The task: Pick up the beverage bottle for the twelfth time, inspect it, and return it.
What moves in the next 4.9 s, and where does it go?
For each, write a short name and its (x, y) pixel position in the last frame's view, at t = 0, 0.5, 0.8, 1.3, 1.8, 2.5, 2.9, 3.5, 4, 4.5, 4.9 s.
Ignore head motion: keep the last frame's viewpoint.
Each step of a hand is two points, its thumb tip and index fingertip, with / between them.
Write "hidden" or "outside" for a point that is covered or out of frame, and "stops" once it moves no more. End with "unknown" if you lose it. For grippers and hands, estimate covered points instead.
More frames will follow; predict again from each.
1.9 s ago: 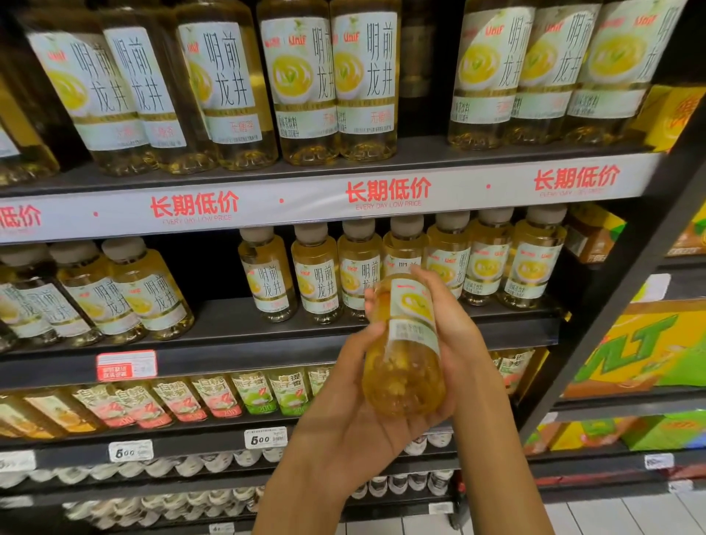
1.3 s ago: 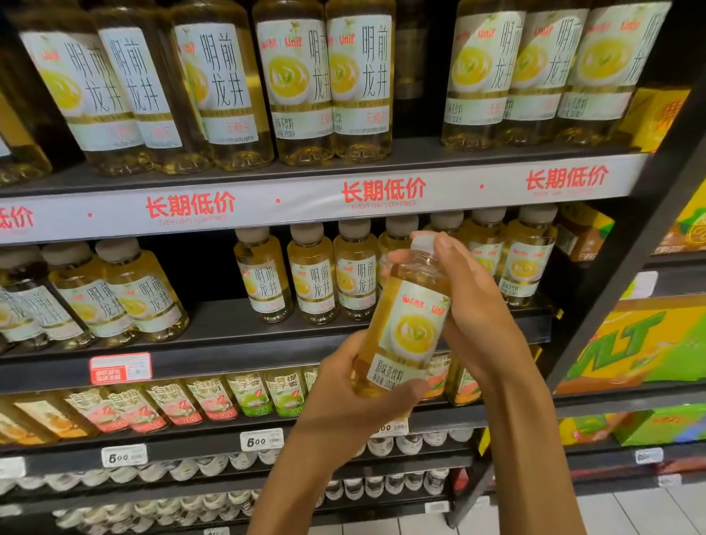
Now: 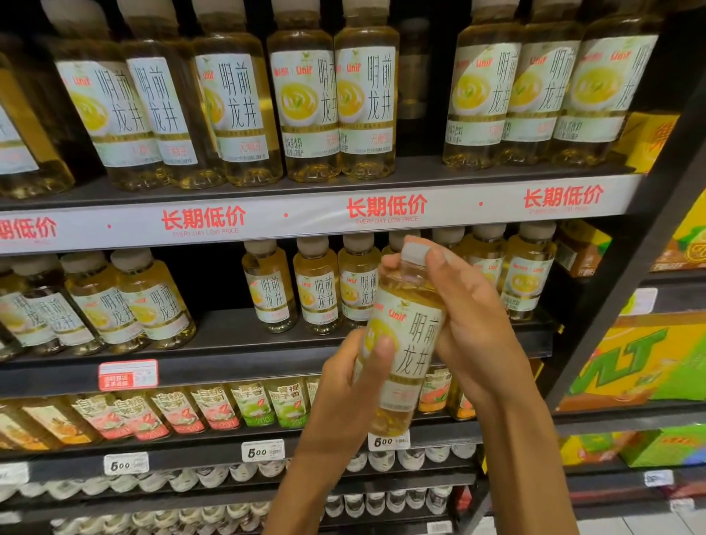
yellow tea bottle with white cap: (402, 336) (403, 341) (397, 353) (406, 356) (398, 349) (396, 336) (393, 333) (411, 316) (409, 295) (407, 261) (447, 196)
left hand: (409, 341)/(416, 331) (377, 331)/(424, 336) (357, 325)/(424, 358) (383, 336)/(433, 343) (391, 318)/(426, 339) (374, 316)/(450, 365) (349, 291)/(412, 303) (424, 368)/(423, 323) (446, 354)/(405, 278) (433, 308)/(393, 228) (457, 257)/(417, 196)
right hand: (436, 249)/(400, 237) (432, 244)/(404, 232) (429, 244)/(378, 245) (429, 241)/(385, 236) (408, 247)/(377, 238) (404, 245)/(378, 260) (392, 262)/(376, 284) (412, 222)/(405, 198) (400, 252)/(395, 199) (401, 270)/(389, 194) (493, 104)/(465, 96)

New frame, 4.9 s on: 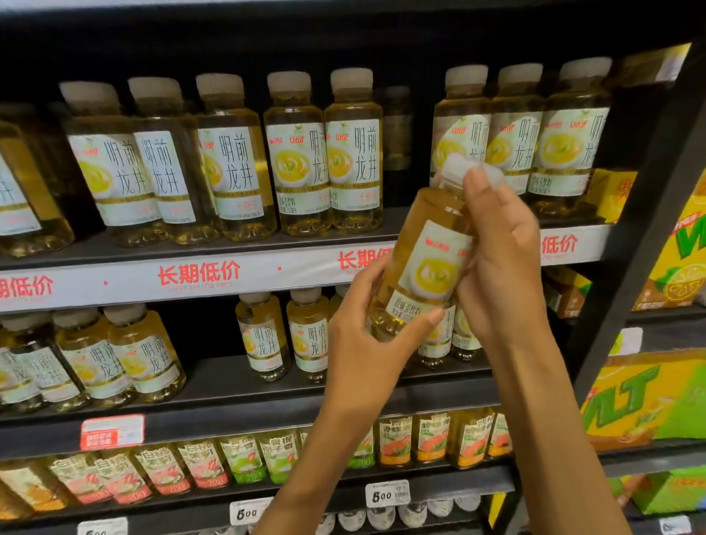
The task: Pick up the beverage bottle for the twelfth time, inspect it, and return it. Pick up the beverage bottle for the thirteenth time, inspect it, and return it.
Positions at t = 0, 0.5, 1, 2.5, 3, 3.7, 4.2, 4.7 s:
yellow tea bottle with white cap: (430, 254) (437, 160) (423, 161) (406, 156) stops
yellow tea bottle with white cap: (460, 132) (460, 132) (460, 132) (460, 132) (478, 148) (464, 244) (408, 391) (395, 415)
left hand: (444, 310)/(403, 252) (447, 213)/(401, 172) (441, 211)/(391, 183) (417, 209)/(384, 164) (458, 221)/(430, 171) (489, 303)/(457, 249) (384, 366)/(428, 373) (368, 400)/(414, 420)
right hand: (466, 176)/(442, 166) (460, 80)/(458, 55) (436, 82)/(436, 56) (452, 97)/(472, 82) (455, 113)/(502, 56) (485, 152)/(456, 158) (425, 282)/(390, 277) (419, 324)/(393, 320)

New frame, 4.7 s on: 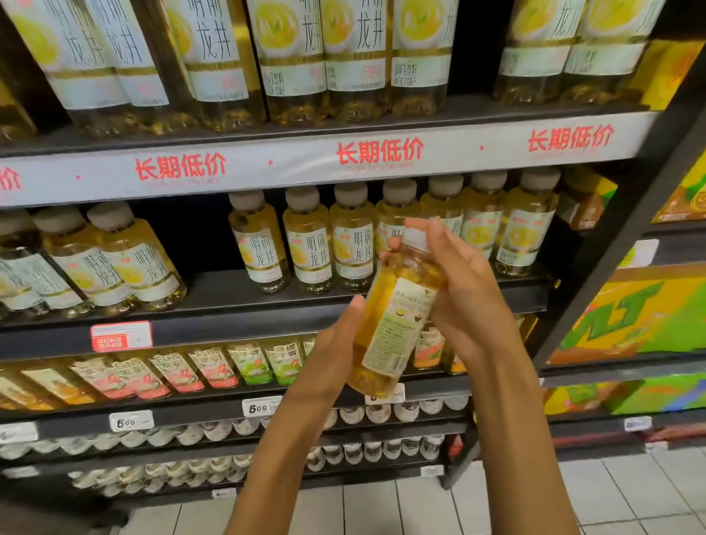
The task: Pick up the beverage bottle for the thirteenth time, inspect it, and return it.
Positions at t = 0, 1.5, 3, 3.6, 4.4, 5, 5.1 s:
yellow tea bottle with white cap: (396, 315) (387, 301) (405, 301) (406, 297) (404, 286) (392, 293) (384, 295)
left hand: (368, 299)/(414, 320) (356, 267)/(414, 291) (362, 287)/(410, 303) (412, 319)/(403, 292) (387, 311)/(386, 273) (369, 280)/(399, 294) (355, 279)/(394, 291)
right hand: (426, 222)/(397, 222) (394, 201)/(371, 202) (424, 207)/(403, 202) (429, 207)/(405, 199) (426, 219)/(393, 205) (402, 202)/(388, 198) (406, 201)/(381, 197)

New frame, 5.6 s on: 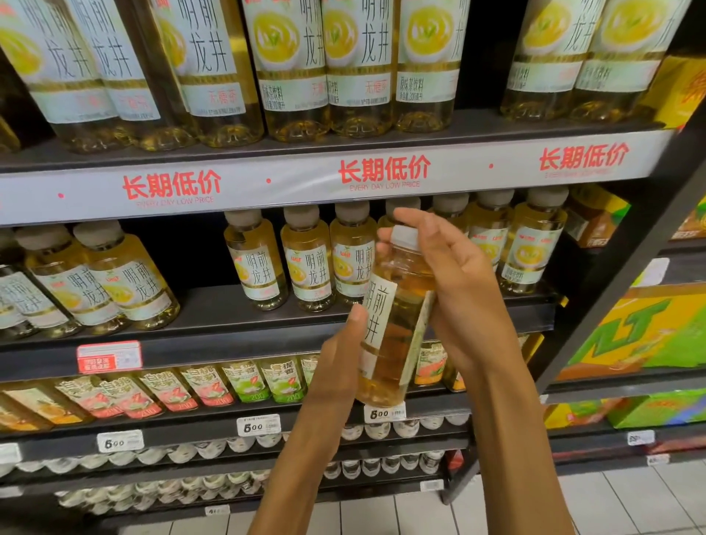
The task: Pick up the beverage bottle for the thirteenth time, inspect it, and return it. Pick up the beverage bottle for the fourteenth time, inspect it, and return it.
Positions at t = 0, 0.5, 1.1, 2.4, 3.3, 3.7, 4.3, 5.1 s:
yellow tea bottle with white cap: (394, 318) (416, 327) (410, 329) (384, 297) (405, 302) (399, 282) (401, 320) (415, 320)
left hand: (359, 305)/(413, 315) (399, 323)/(440, 334) (396, 313)/(455, 323) (395, 326)/(356, 262) (413, 351)/(404, 294) (372, 285)/(402, 284) (364, 293)/(419, 296) (380, 295)/(454, 331)
right hand: (421, 219)/(391, 214) (430, 212)/(400, 220) (407, 245)/(364, 278) (376, 302)/(363, 246) (419, 218)/(382, 203) (433, 187)/(393, 177) (406, 210)/(378, 200) (414, 195)/(386, 200)

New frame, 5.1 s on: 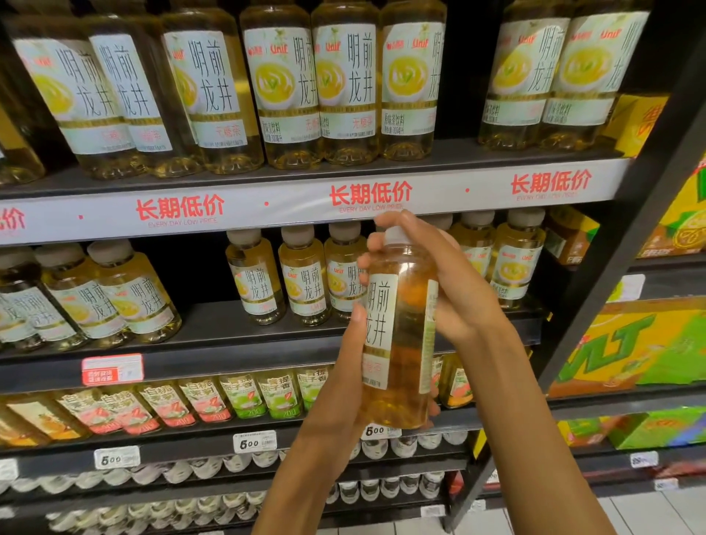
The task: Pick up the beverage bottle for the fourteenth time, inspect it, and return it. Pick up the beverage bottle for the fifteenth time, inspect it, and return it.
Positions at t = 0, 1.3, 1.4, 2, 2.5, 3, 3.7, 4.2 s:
yellow tea bottle with white cap: (397, 329) (394, 338) (392, 340) (379, 332) (411, 320) (426, 320) (447, 308) (417, 311)
left hand: (365, 305)/(435, 340) (378, 323)/(432, 343) (375, 325)/(432, 343) (402, 344)/(401, 329) (440, 405)/(424, 333) (417, 389)/(404, 304) (441, 370)/(403, 285) (427, 361)/(411, 303)
right hand: (394, 215)/(370, 220) (376, 267)/(365, 272) (376, 260)/(364, 269) (372, 244)/(364, 237) (404, 242)/(382, 211) (431, 300)/(424, 272) (465, 254)/(452, 237) (407, 219)/(386, 218)

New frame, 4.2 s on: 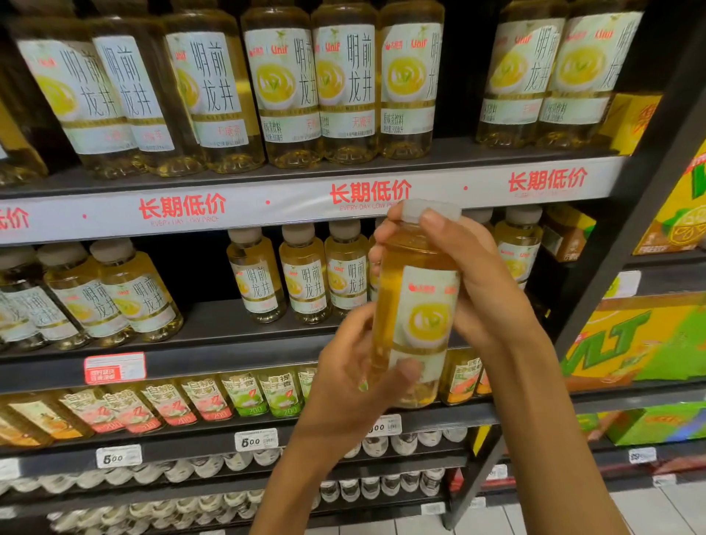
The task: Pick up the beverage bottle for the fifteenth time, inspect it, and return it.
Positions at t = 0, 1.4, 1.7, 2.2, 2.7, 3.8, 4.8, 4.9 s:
yellow tea bottle with white cap: (417, 306) (381, 335) (396, 332) (400, 328) (389, 332) (426, 230) (493, 65) (491, 64)
left hand: (428, 354)/(412, 299) (344, 309)/(409, 329) (367, 305)/(409, 316) (366, 305)/(441, 341) (364, 316)/(434, 349) (448, 293)/(419, 235) (505, 135)/(454, 58) (498, 136)/(450, 62)
right hand: (407, 216)/(387, 215) (380, 234)/(360, 231) (385, 232)/(369, 232) (404, 220)/(373, 218) (380, 253)/(362, 269) (432, 155)/(430, 134) outside outside

